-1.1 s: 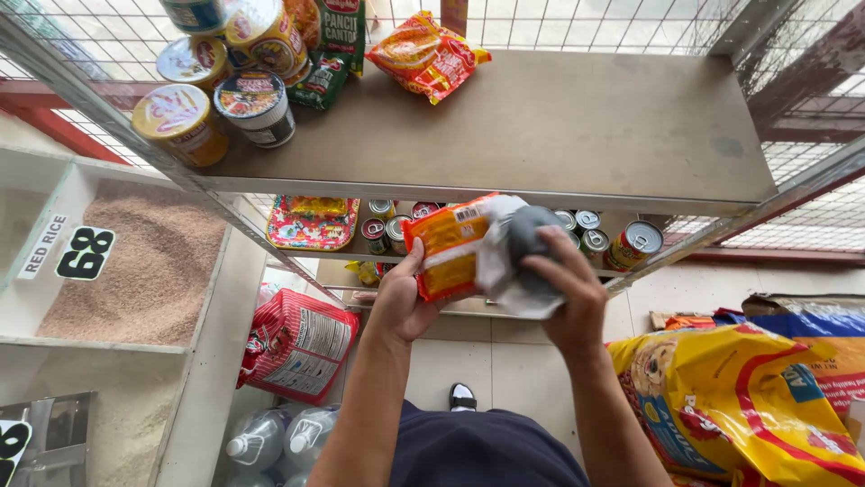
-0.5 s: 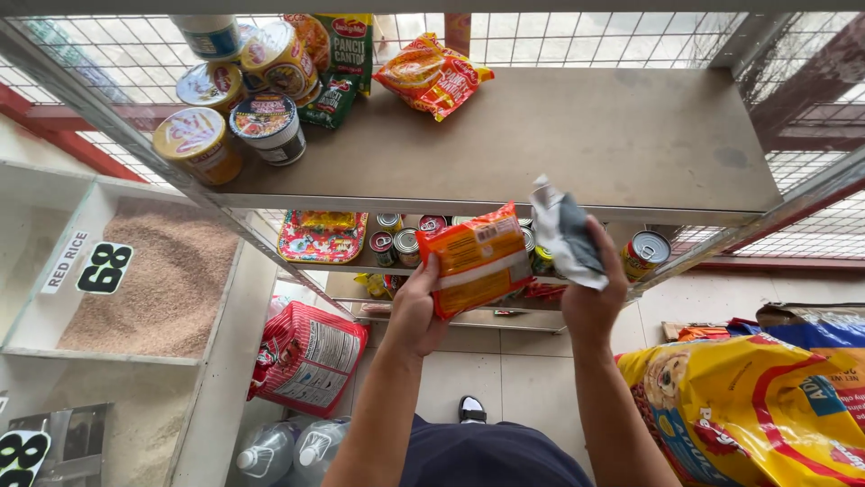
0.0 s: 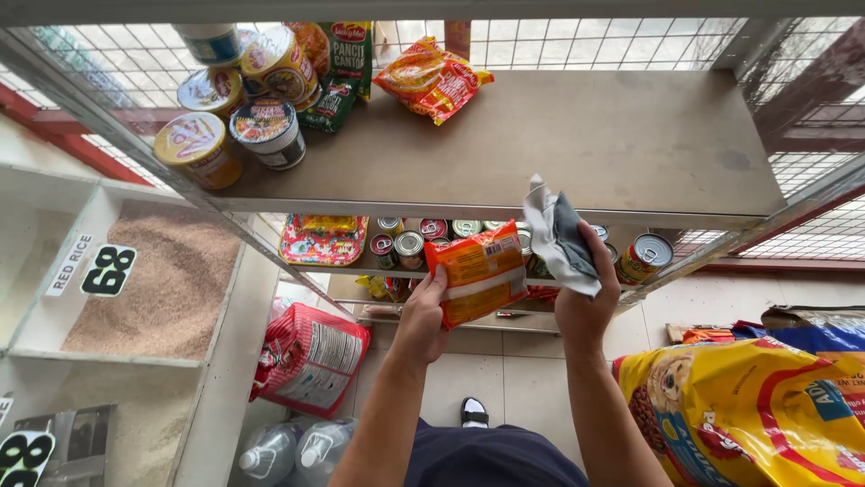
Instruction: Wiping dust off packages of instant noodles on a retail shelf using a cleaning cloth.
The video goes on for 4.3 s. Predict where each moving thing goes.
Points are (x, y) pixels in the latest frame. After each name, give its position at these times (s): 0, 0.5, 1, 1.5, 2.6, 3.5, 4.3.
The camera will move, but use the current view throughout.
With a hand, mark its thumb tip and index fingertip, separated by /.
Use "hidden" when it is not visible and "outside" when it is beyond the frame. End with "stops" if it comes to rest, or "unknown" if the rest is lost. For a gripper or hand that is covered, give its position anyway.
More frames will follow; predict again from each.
orange instant noodle packet: (477, 273) (477, 289) (475, 292) (465, 289) (522, 251) hidden (455, 265)
grey and white cleaning cloth: (560, 239) (524, 262) (521, 264) (516, 273) (473, 289) (473, 281) (514, 264)
left hand: (443, 257)/(449, 257) (455, 272)/(461, 265) (460, 276)/(465, 264) (454, 267)/(449, 263) (453, 285)/(462, 263) (443, 294)/(438, 268) (432, 250)/(443, 241)
right hand: (552, 258)/(576, 224) (514, 281)/(538, 244) (509, 285)/(534, 249) (507, 291)/(533, 255) (474, 304)/(492, 268) (484, 301)/(494, 259) (505, 289)/(523, 264)

